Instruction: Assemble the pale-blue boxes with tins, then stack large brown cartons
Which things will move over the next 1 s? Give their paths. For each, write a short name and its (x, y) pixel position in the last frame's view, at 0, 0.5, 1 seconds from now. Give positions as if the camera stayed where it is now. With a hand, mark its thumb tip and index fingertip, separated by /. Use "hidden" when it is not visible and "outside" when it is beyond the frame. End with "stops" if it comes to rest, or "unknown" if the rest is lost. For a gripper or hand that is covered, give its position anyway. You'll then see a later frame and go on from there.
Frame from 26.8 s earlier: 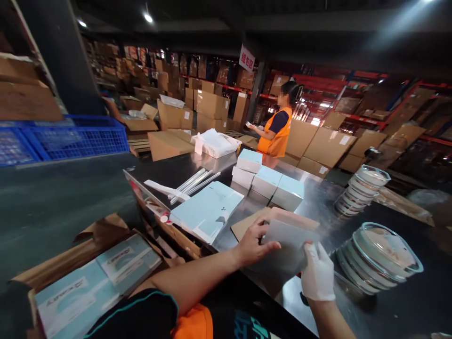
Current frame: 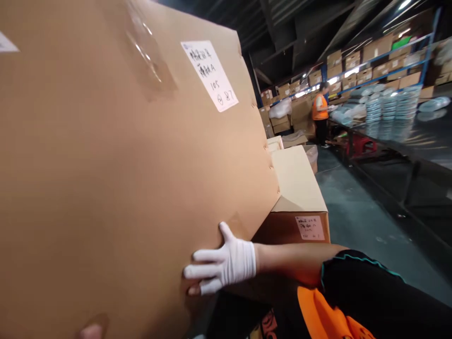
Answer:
right hand: (205, 282)/(191, 287) (288, 211)/(286, 199) (315, 242)/(306, 226)

